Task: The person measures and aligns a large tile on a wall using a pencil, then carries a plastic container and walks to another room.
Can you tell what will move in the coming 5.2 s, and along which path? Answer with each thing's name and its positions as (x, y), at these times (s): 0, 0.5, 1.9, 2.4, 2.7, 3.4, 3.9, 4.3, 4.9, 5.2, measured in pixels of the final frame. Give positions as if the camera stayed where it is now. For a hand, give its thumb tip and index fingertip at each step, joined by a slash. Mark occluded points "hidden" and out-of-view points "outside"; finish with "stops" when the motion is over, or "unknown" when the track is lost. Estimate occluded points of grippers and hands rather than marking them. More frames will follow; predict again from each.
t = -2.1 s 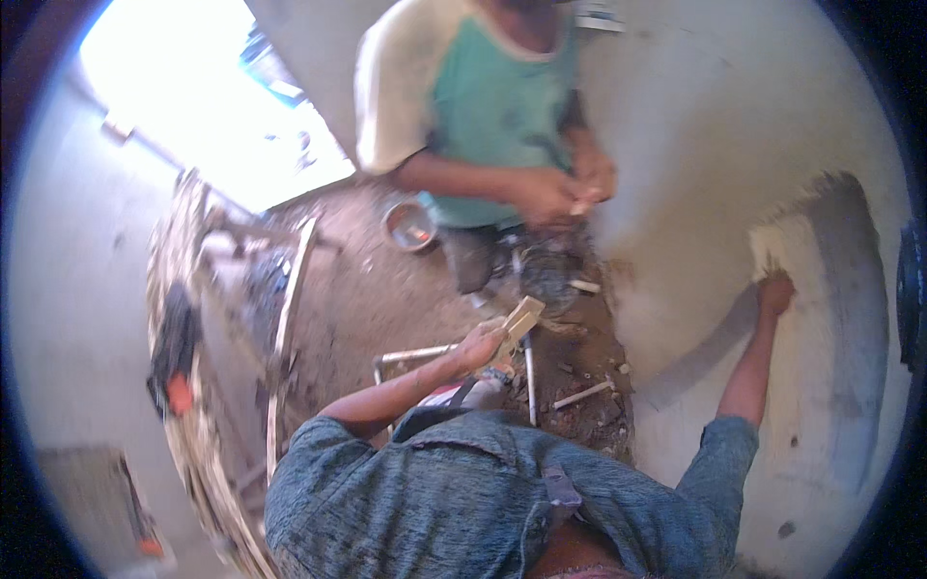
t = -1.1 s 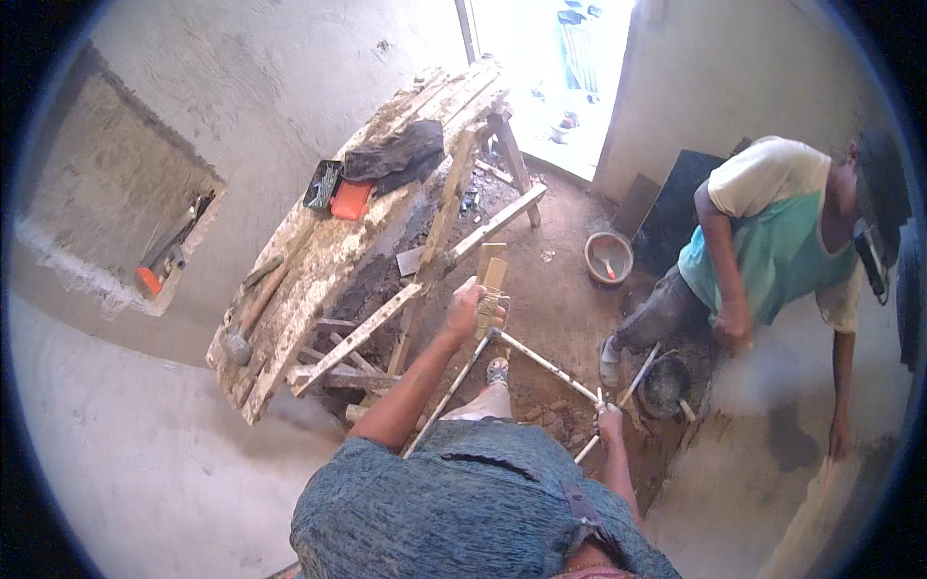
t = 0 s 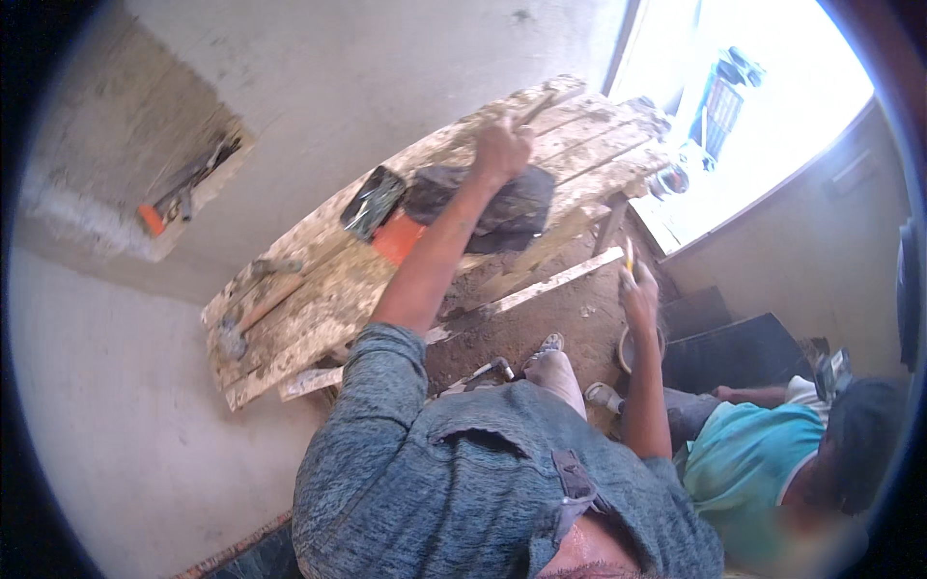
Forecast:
small wooden blocks: (523, 117) (536, 125) (556, 129) (556, 129) (556, 129) (556, 129) hidden hidden hidden hidden
yellow pencil: (629, 259) (606, 153) (574, 139) (574, 139) (574, 139) (574, 139) hidden hidden hidden hidden
left hand: (535, 131)/(517, 119) (539, 142)/(514, 118) (580, 153)/(576, 123) (670, 166)/(670, 148) (706, 174)/(703, 157) (717, 155)/(713, 145) (698, 40)/(694, 26) (671, 6)/outside (652, 5)/outside (649, 6)/outside
right hand: (627, 272)/(627, 270) (604, 166)/(606, 152) (644, 293)/(652, 291) (657, 310)/(661, 310) (687, 292)/(687, 293) (696, 317)/(696, 321) (706, 247)/(705, 252) (712, 196)/(712, 202) (730, 196)/(730, 202) (750, 199)/(748, 206)

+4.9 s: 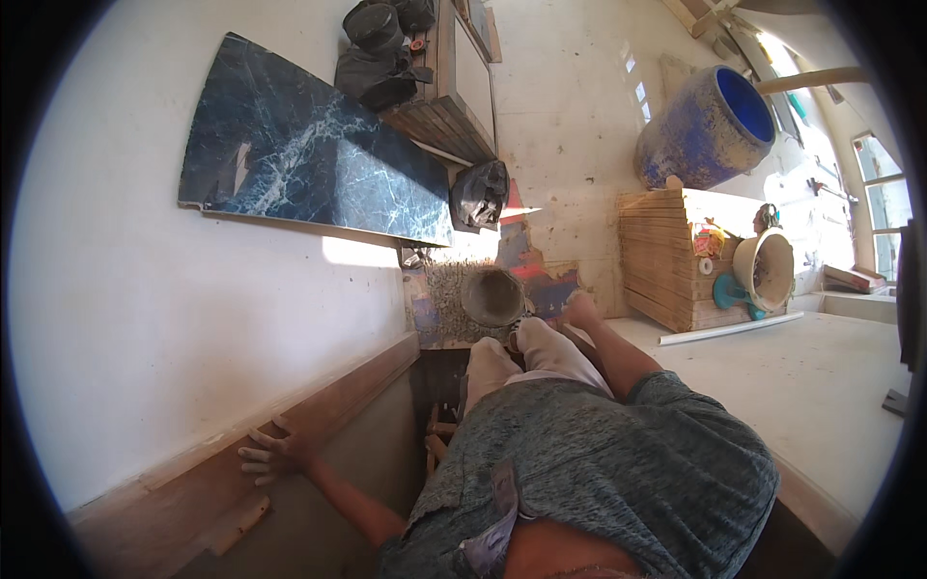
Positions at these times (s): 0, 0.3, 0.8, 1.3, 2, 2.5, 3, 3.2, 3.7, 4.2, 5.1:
left hand: (274, 419)/(250, 432) (274, 417)/(248, 430) (361, 342)/(339, 351) (498, 181)/(490, 189) (530, 44)/(522, 50) outside outside outside outside outside outside
right hand: (564, 311)/(568, 309) (587, 293)/(591, 296) (593, 266)/(598, 270) (612, 152)/(614, 154) (612, 74)/(613, 75) outside (630, 7)/(631, 10) outside outside outside outside

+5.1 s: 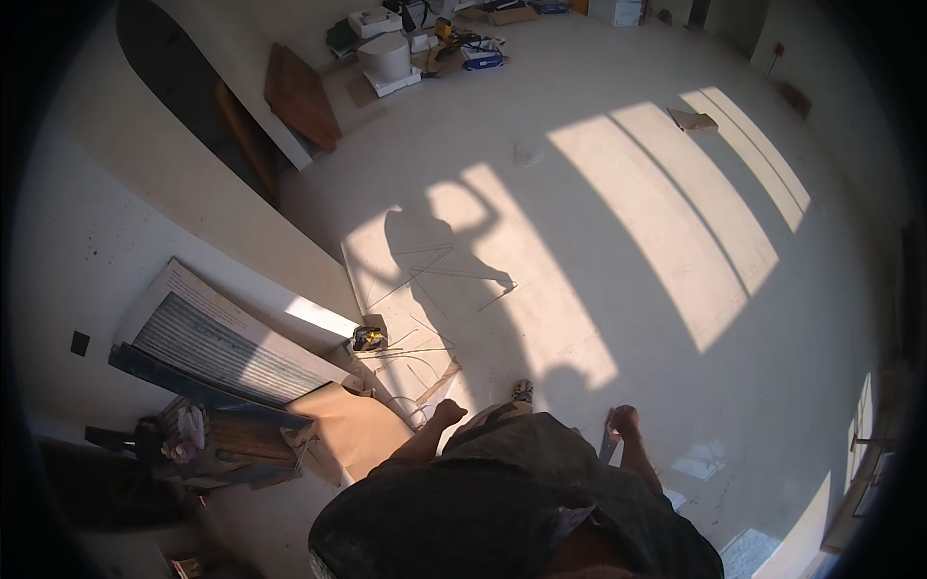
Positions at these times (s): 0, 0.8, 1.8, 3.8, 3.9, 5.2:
left hand: (462, 415)/(452, 414) (513, 249)/(502, 258) (534, 112)/(533, 112) (641, 34)/(640, 32) (643, 32)/(641, 32) (694, 29)/(692, 29)
right hand: (610, 420)/(614, 417) (639, 229)/(642, 228) (637, 152)/(640, 156) (688, 63)/(689, 64) (689, 62)/(689, 62) (720, 63)/(722, 65)

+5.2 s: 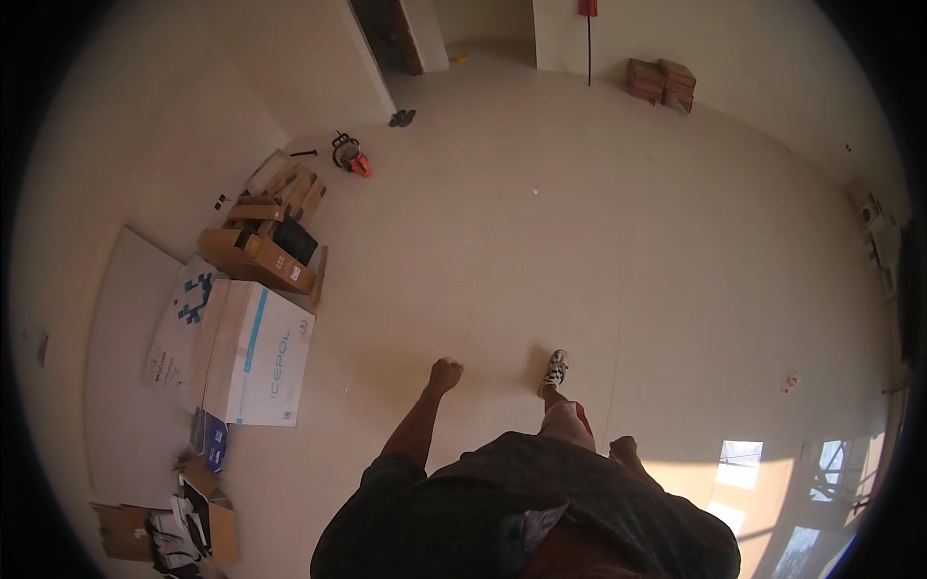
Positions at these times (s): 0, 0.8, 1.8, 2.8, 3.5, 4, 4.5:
left hand: (459, 369)/(454, 378) (443, 227)/(442, 226) (447, 115)/(444, 120) (412, 68)/(411, 73) (361, 64)/(362, 66) (343, 70)/(343, 73) (314, 65)/(313, 68)
right hand: (609, 455)/(614, 451) (587, 219)/(587, 215) (522, 90)/(522, 89) (458, 46)/(459, 46) (409, 50)/(412, 50) (360, 44)/(363, 45) (362, 49)/(362, 50)

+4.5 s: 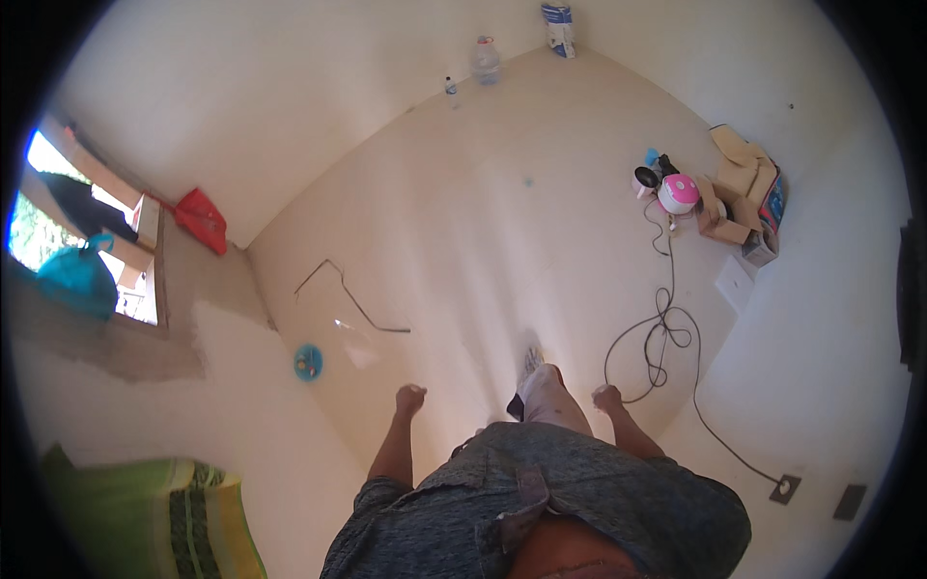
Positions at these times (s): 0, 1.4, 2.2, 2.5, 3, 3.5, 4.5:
clear plastic cup: hidden hidden hidden (505, 55) (505, 55) (515, 57) (465, 23)
left hand: (427, 388)/(421, 392) (446, 105)/(443, 109) (447, 64)/(444, 67) (455, 63)/(452, 65) (495, 58)/(477, 63) (492, 53)/(476, 59) (471, 43)/(458, 51)
right hand: (596, 402)/(597, 399) (556, 137)/(557, 138) (516, 61)/(521, 64) (526, 57)/(532, 58) (511, 60)/(520, 55) (512, 64)/(518, 57) (469, 29)/(459, 23)

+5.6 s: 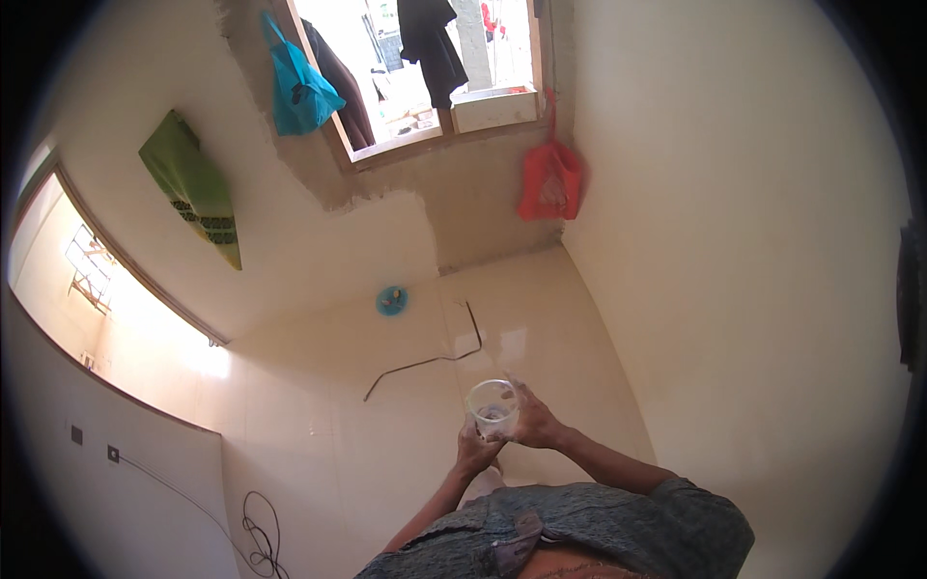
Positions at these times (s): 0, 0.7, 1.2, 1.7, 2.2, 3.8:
clear plastic cup: (492, 408) (486, 228) (496, 132) (481, 81) (468, 68) (504, 81)
left hand: (513, 432)/(493, 410) (493, 255)/(482, 236) (479, 195)/(466, 191) (453, 159)/(445, 158) (449, 157)/(444, 159) (473, 169)/(468, 174)
right hand: (493, 435)/(511, 375) (475, 245)/(492, 225) (489, 144)/(501, 130) (471, 84)/(484, 79) (457, 66)/(469, 68) (501, 80)/(507, 80)

